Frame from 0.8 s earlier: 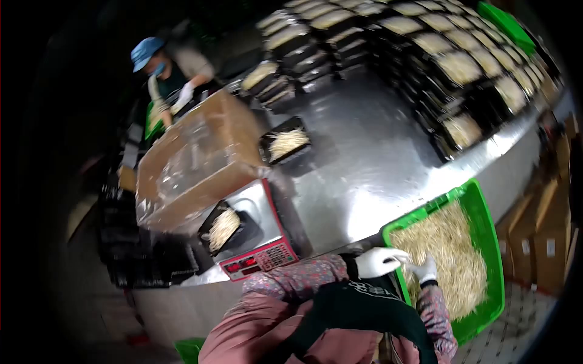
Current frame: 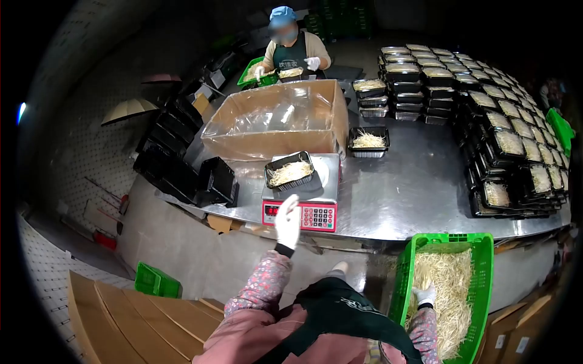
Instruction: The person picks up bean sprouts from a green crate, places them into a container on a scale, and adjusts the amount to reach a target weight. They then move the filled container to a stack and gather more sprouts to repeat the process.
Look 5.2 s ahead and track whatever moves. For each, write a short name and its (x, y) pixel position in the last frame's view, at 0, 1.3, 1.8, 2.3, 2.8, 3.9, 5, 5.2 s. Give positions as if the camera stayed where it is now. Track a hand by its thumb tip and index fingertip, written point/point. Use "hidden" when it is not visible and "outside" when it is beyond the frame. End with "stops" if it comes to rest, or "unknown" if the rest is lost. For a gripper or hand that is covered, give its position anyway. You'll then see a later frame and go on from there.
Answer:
handful of bean sprouts: (423, 286) (291, 166) (295, 167) (301, 169) stops
left hand: (297, 208)/(294, 197) (275, 161)/(278, 152) (287, 168)/(287, 155) (281, 168)/(275, 144) (304, 173)/(302, 157) (289, 168)/(290, 160) (297, 169)/(297, 159) (297, 177)/(296, 157)
right hand: (411, 290)/(429, 282) (293, 162)/(292, 158) (292, 174)/(292, 153) (311, 168)/(308, 132) (320, 166)/(322, 165) (295, 172)/(301, 160) (332, 148)/(336, 142) (336, 152)/(338, 153)

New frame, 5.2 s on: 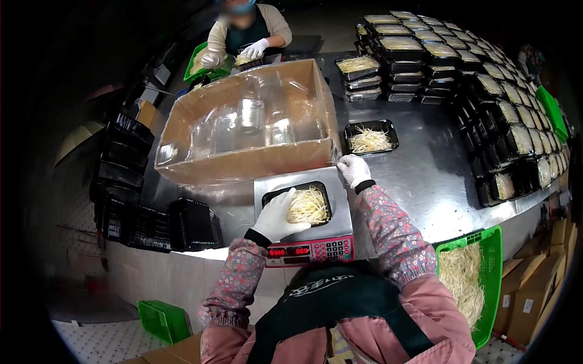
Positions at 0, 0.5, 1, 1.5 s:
left hand: (305, 222)/(295, 192) (286, 225)/(259, 187) (304, 217)/(296, 190) (309, 220)/(298, 192)
right hand: (338, 164)/(340, 164) (304, 200)/(300, 192) (292, 211)/(298, 190) (361, 197)/(362, 190)

